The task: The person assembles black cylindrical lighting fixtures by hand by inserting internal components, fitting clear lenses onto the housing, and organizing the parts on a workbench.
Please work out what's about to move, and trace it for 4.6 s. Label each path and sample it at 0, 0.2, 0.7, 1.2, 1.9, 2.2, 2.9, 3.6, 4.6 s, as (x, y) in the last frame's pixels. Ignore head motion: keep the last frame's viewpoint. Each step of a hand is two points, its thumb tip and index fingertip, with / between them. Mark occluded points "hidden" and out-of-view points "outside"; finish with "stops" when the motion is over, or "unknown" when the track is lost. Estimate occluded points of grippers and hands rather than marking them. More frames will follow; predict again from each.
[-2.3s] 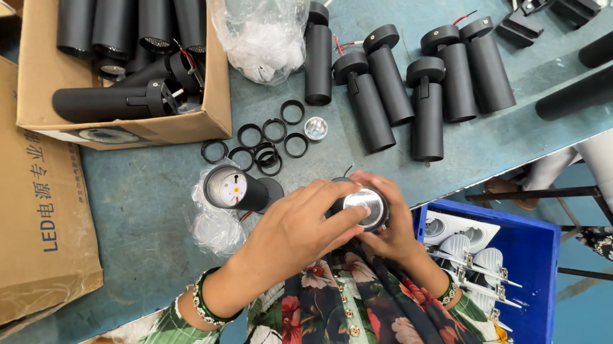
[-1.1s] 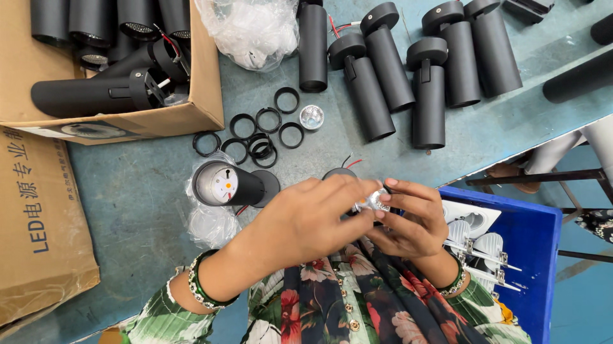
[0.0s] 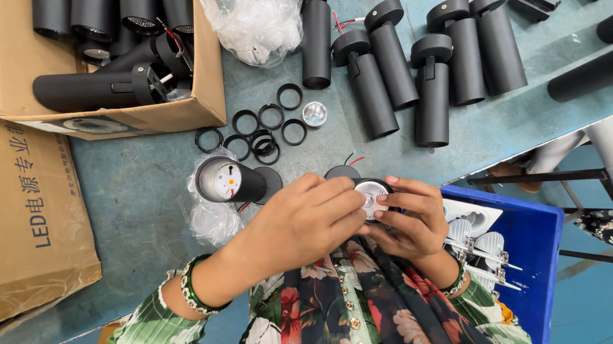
black cylindrical light fixture: (364, 193) (362, 194) (362, 193) (361, 195) (361, 198) (358, 197) (366, 201) (405, 188) (387, 196)
silver reflector with clear lens: (371, 200) (370, 200) (369, 200) (369, 201) (369, 204) (369, 201) (378, 207) (420, 175) (367, 196)
black retaining ring: (293, 132) (293, 132) (293, 132) (293, 132) (293, 132) (293, 132) (293, 132) (290, 122) (349, 206)
left hand: (354, 233)/(360, 211) (353, 246)/(359, 211) (352, 236)/(360, 213) (363, 193)/(368, 176) (367, 192)/(368, 183) (361, 190)/(365, 177) (370, 187)/(372, 174) (310, 136)/(299, 111) (353, 228)/(360, 178)
right hand: (355, 218)/(381, 211) (356, 221)/(384, 211) (359, 219)/(378, 210) (358, 222)/(375, 208) (367, 228)/(373, 221) (360, 225)/(395, 217) (359, 229)/(406, 224) (378, 209)/(391, 181) (380, 210)/(396, 176)

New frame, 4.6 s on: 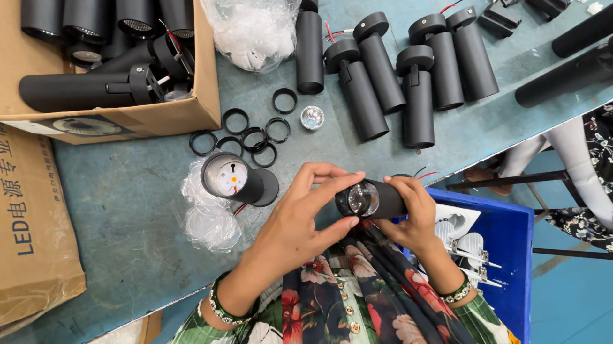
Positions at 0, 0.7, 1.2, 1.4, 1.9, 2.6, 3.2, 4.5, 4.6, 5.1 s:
black cylindrical light fixture: (381, 199) (371, 201) (396, 187) (398, 185) (407, 178) (423, 193) (419, 190) (351, 204) (348, 203) (341, 202)
silver reflector with clear lens: (362, 199) (370, 205) (395, 185) (396, 182) (404, 176) (420, 191) (416, 189) (341, 204) (336, 204) (324, 204)
black retaining ring: (352, 200) (371, 205) (396, 187) (400, 183) (410, 182) (431, 206) (429, 206) (341, 206) (335, 205) (323, 205)
left hand: (355, 224)/(361, 174) (375, 234)/(377, 180) (411, 214)/(399, 162) (417, 209)/(401, 160) (431, 204)/(408, 157) (452, 232)/(424, 174) (451, 232)/(419, 171) (347, 238)/(346, 183) (343, 238)/(339, 182) (328, 232)/(324, 183)
right hand: (374, 212)/(390, 178) (357, 222)/(373, 177) (373, 213)/(384, 184) (372, 212)/(380, 190) (373, 208)/(382, 177) (374, 213)/(382, 182) (373, 216)/(381, 183) (339, 224)/(351, 181) (335, 225)/(349, 180) (329, 227)/(342, 183)

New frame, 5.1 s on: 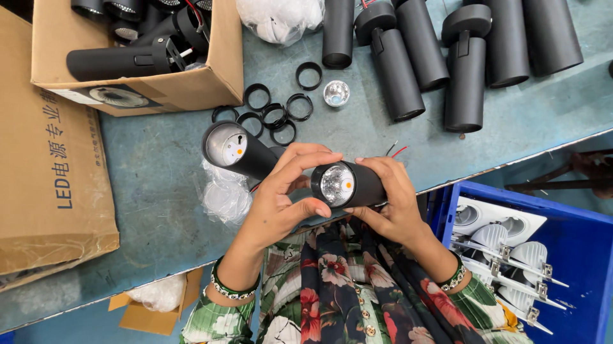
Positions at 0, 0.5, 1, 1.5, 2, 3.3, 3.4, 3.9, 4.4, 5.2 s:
black cylindrical light fixture: (356, 183) (353, 184) (378, 191) (381, 190) (373, 188) (444, 159) (443, 158) (442, 156) (424, 172) (415, 171)
silver reflector with clear lens: (337, 184) (335, 184) (376, 191) (375, 190) (365, 189) (449, 158) (446, 157) (445, 155) (430, 177) (422, 176)
black retaining ring: (334, 184) (332, 184) (377, 191) (375, 190) (364, 190) (452, 158) (451, 157) (448, 154) (433, 178) (425, 177)
left hand: (335, 213)/(336, 160) (331, 215)/(337, 161) (371, 219)/(385, 166) (358, 169)/(373, 164) (344, 168)/(358, 162) (434, 171)/(435, 161) (427, 164)/(432, 160) (430, 167)/(428, 161) (411, 194)/(416, 184) (406, 192)/(412, 180)
right hand: (345, 210)/(361, 163) (344, 210)/(360, 161) (376, 228)/(401, 189) (367, 225)/(387, 196) (354, 226)/(378, 196) (445, 179)/(463, 169) (444, 179)/(461, 170) (448, 174)/(459, 170) (431, 203)/(440, 192) (426, 196)/(436, 194)

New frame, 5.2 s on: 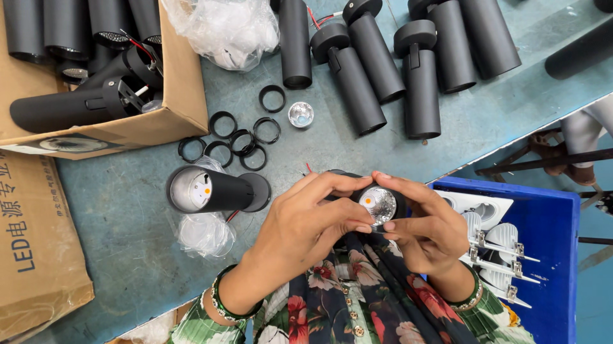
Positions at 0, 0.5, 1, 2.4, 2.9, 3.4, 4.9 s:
black cylindrical light fixture: (370, 201) (368, 204) (366, 183) (377, 184) (363, 183) (365, 186) (368, 180)
silver reflector with clear lens: (376, 205) (376, 209) (379, 178) (383, 182) (382, 168) (383, 173) (382, 154)
black retaining ring: (379, 206) (378, 209) (383, 178) (385, 182) (383, 167) (386, 171) (384, 152)
left hand: (362, 225)/(365, 214) (368, 233)/(376, 187) (376, 200)/(375, 151) (372, 174)/(372, 158) (371, 149)/(376, 136) (380, 154)/(374, 142) (365, 156)/(351, 148)
right hand: (384, 223)/(392, 220) (388, 233)/(390, 187) (395, 199)/(392, 145) (397, 196)/(387, 156) (371, 199)/(402, 174) (377, 194)/(402, 169) (408, 170)/(424, 138)

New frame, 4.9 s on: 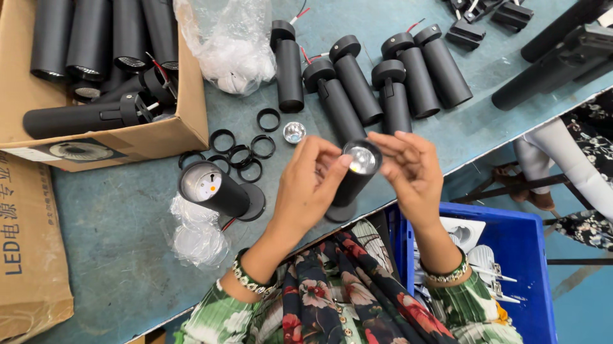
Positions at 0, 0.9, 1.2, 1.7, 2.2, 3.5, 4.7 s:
black cylindrical light fixture: (351, 182) (366, 187) (367, 186) (373, 202) (384, 197) (372, 87) (328, 22)
silver reflector with clear lens: (360, 160) (374, 174) (374, 172) (380, 206) (401, 197) (362, 126) (327, 53)
black retaining ring: (362, 158) (376, 172) (375, 171) (380, 207) (404, 197) (363, 128) (327, 53)
left hand: (347, 160)/(335, 156) (360, 164)/(350, 163) (341, 164)/(345, 168) (334, 232)/(328, 235) (339, 235)/(335, 233) (341, 234)/(335, 231) (335, 223)/(329, 221)
right hand: (382, 173)/(392, 146) (371, 194)/(388, 178) (357, 208)/(390, 161) (346, 211)/(368, 177) (354, 213)/(374, 175) (357, 103)/(356, 80) (335, 33)/(326, 15)

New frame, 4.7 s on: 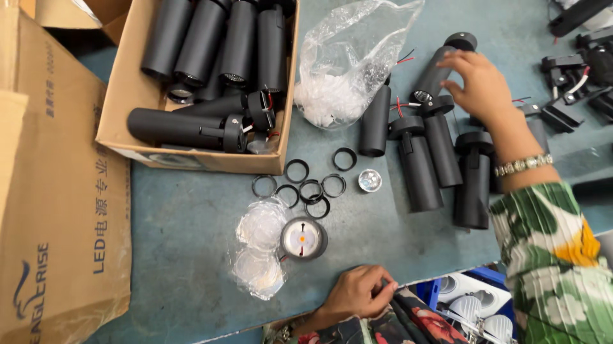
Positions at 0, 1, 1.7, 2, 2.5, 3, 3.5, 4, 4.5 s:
black cylindrical light fixture: (439, 71) (412, 102) stops
black cylindrical light fixture: (304, 239) (308, 234) (382, 216) (382, 223) stops
clear plastic lens wrappers: hidden (254, 229) (237, 211) (233, 212) (237, 216) (218, 211) (257, 229) (289, 244) (317, 279)
thin clear plastic wrapper: hidden hidden hidden (396, 272) (292, 233) (298, 244) (301, 240) (296, 244) (318, 278)
left hand: (395, 288)/(388, 282) (247, 278)/(232, 262) (246, 214)/(231, 189) (239, 217)/(227, 191) (237, 220)/(232, 196) (217, 209)/(212, 192) (250, 226)/(251, 209) (286, 244)/(278, 235) (272, 222)/(252, 196)
right hand: (442, 84)/(441, 64) (314, 259)/(330, 217) (354, 235)/(365, 213) (380, 273)/(393, 262) (297, 234)/(289, 222) (302, 243)/(299, 242) (301, 234)/(302, 237) (287, 254)/(291, 240) (320, 291)/(323, 272)

